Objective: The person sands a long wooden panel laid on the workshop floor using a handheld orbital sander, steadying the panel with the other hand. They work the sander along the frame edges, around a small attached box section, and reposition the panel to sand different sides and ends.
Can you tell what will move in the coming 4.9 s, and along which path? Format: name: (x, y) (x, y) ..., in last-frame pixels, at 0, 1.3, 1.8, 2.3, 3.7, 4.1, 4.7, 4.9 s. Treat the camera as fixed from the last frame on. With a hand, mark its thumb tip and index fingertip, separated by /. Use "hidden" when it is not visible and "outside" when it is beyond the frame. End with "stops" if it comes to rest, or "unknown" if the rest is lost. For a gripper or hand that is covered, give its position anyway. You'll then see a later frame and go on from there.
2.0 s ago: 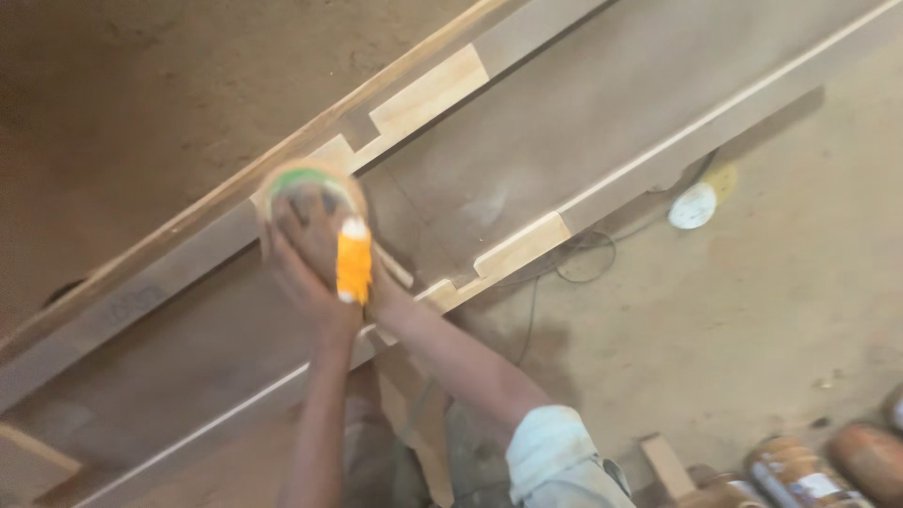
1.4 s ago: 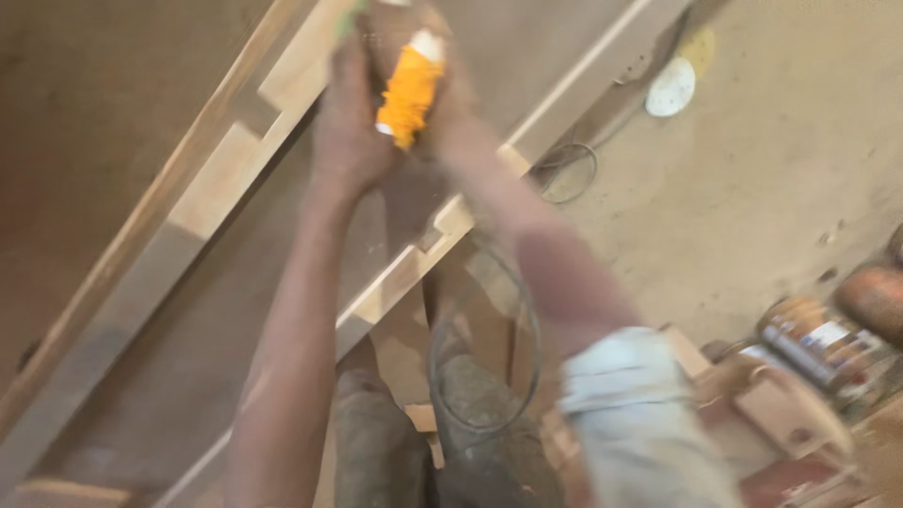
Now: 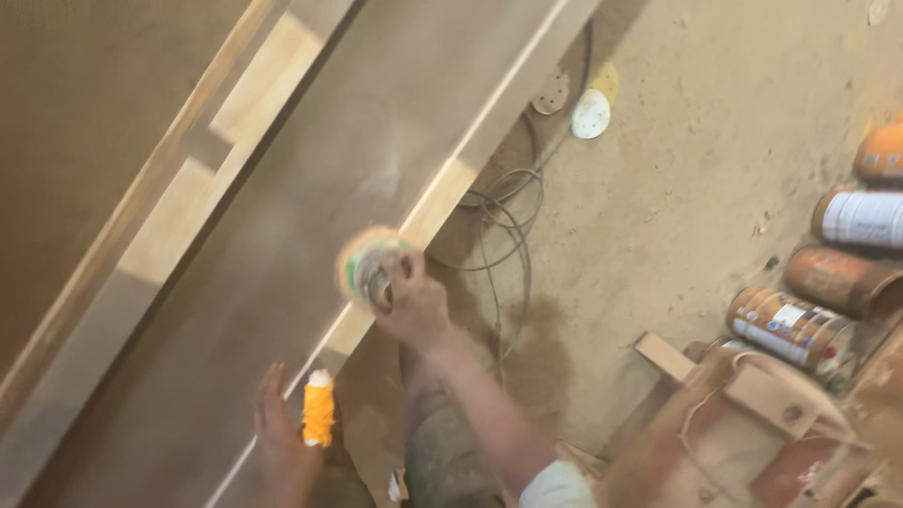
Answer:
round orbital sander with air hose: (381, 271) (524, 87) (332, 344) outside outside outside (257, 456) (297, 400)
left hand: (320, 416)/(281, 366) (301, 290)/(268, 226) (291, 265)/(273, 228) outside/(80, 474) unknown
right hand: (370, 294)/(380, 264) (504, 113)/(526, 77) (320, 372)/(316, 350) outside outside outside (281, 418)/(275, 414) (311, 389)/(311, 384)

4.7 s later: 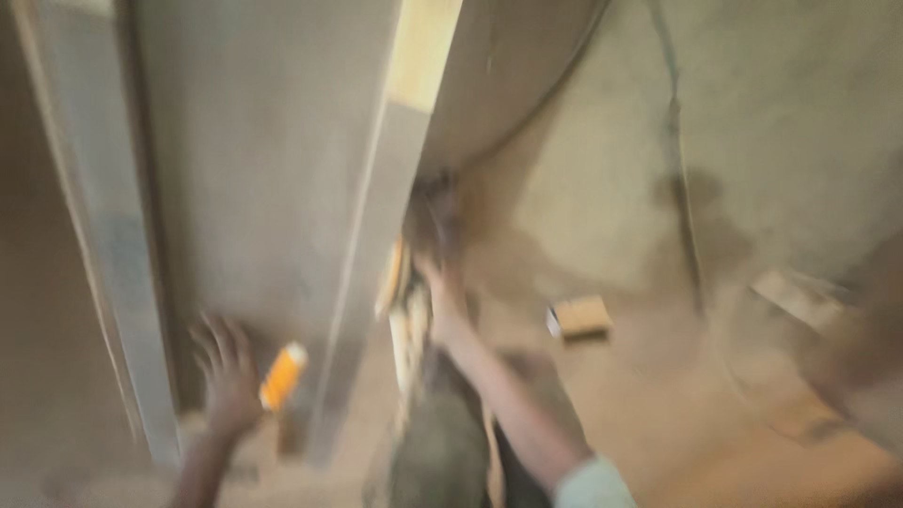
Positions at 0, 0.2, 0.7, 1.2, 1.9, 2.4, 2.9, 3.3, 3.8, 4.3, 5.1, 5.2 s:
round orbital sander with air hose: (405, 279) (430, 209) outside outside hidden hidden hidden hidden hidden hidden hidden hidden
left hand: (289, 384)/(227, 314) (262, 394)/(228, 315) (320, 252)/(288, 221) outside outside unknown
right hand: (419, 235)/(413, 236) (445, 193)/(444, 191) outside outside unknown

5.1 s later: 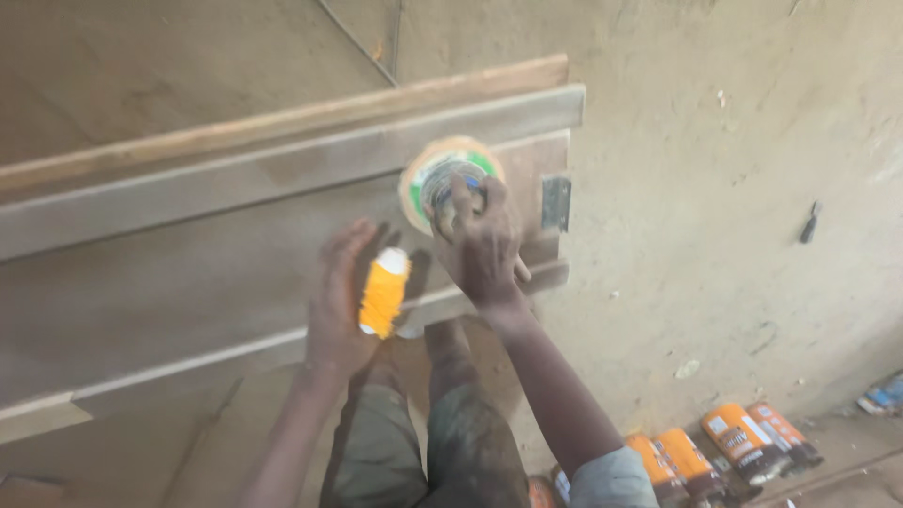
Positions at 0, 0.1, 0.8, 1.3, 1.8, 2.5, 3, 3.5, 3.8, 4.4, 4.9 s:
round orbital sander with air hose: (454, 189) (432, 175) (437, 107) (567, 111) (598, 116) (600, 126) (601, 244) (524, 233) (511, 228) (470, 307) (508, 289)
left hand: (409, 294)/(368, 220) (363, 252)/(317, 190) (342, 319)/(322, 272) (462, 368)/(459, 321) (351, 388)/(339, 350) (349, 398)/(333, 362) (356, 425)/(330, 389) (449, 440)/(445, 398) (412, 431)/(400, 391) (414, 445)/(403, 404) (440, 422)/(428, 382)
right hand: (433, 218)/(456, 181) (412, 212)/(428, 160) (419, 138)/(451, 89) (556, 113)/(603, 82) (617, 84)/(614, 84) (621, 102)/(618, 97) (606, 247)/(638, 242) (499, 250)/(535, 227) (486, 249)/(515, 222) (468, 338)/(480, 293) (493, 301)/(506, 273)

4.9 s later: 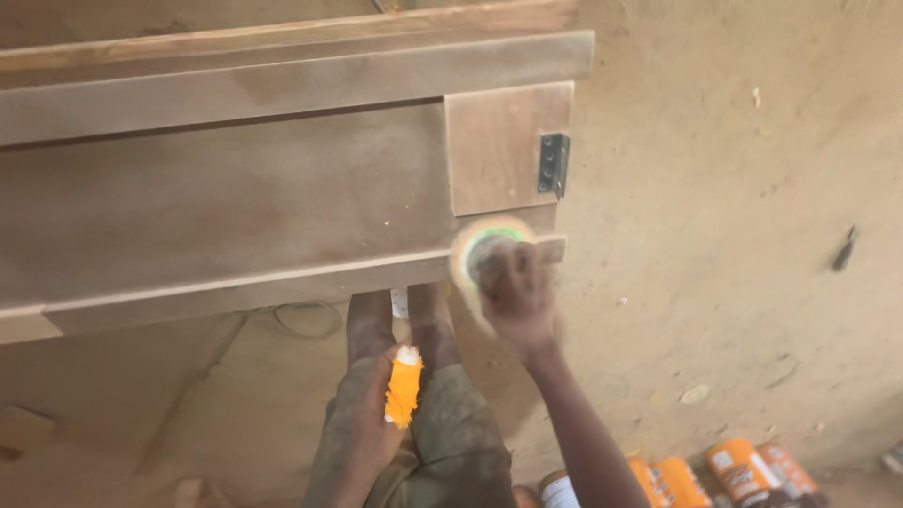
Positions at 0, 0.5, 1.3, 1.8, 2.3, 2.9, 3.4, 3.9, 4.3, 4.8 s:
round orbital sander with air hose: (495, 258) (423, 92) outside outside outside outside outside outside outside outside
left hand: (408, 393)/(400, 348) (514, 152)/(470, 72) (42, 84)/outside outside outside outside outside outside outside outside
right hand: (478, 270)/(495, 240) (483, 146)/(461, 95) (51, 79)/(27, 52) (7, 1)/outside outside outside outside outside outside outside

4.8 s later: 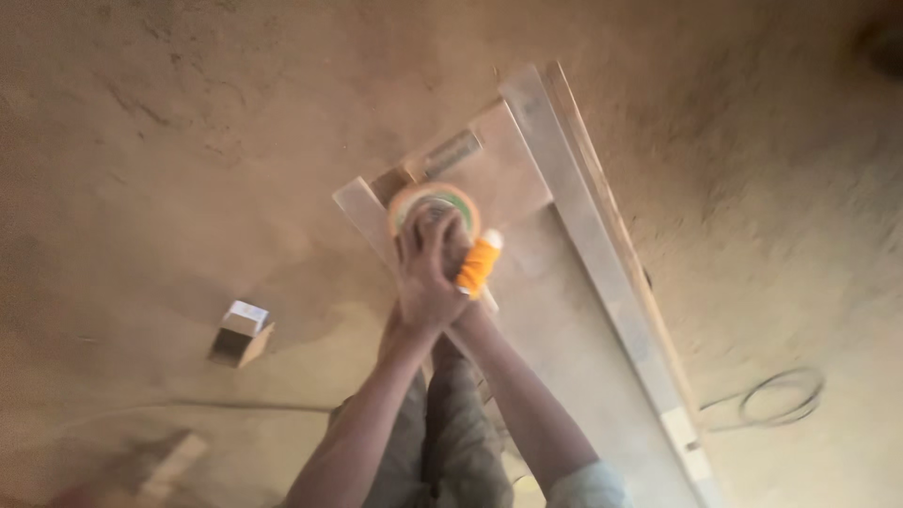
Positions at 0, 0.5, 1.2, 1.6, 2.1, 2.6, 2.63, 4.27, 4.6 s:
round orbital sander with air hose: (435, 224) (460, 270) (290, 97) (406, 172) (391, 121) (447, 103) (448, 103) (380, 178) (385, 176)
left hand: (475, 260)/(456, 213) (438, 299)/(414, 251) (286, 92)/(277, 55) (406, 151)/(407, 130) (395, 91)/(404, 92) (450, 76)/(463, 56) (453, 78)/(467, 56) (384, 167)/(393, 144) (390, 164)/(398, 142)
right hand: (426, 251)/(429, 214) (418, 306)/(441, 261) (596, 152)/(608, 152) (578, 157)/(573, 165) (550, 157)/(554, 158) (538, 160)/(541, 163) (537, 160)/(541, 164) unknown

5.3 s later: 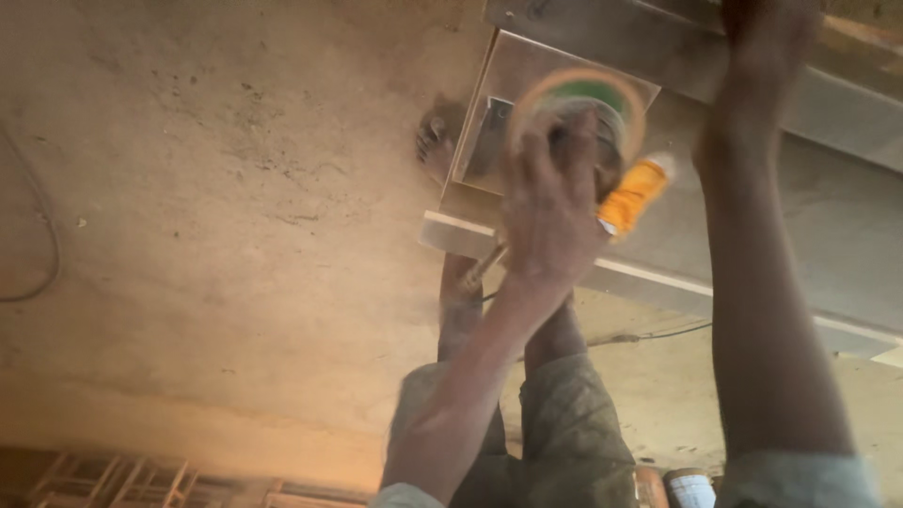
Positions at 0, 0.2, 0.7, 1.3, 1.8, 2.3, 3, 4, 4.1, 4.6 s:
round orbital sander with air hose: (576, 134) (618, 166) (544, 218) (529, 186) (564, 124) (574, 109) outside outside outside outside
left hand: (604, 185)/(604, 112) (613, 250)/(578, 151) (490, 299)/(434, 235) (544, 367)/(506, 281) (486, 331)/(447, 271) (431, 255)/(394, 231) (423, 180)/(406, 171) (428, 174)/(417, 174) (423, 175)/(410, 176) (430, 178)/(422, 176)
right hand: (774, 21)/(744, 1) (793, 168)/(750, 137) (553, 251)/(585, 239) (520, 228)/(549, 173) (547, 190)/(569, 122) (538, 134)/(604, 85) outside outside outside outside

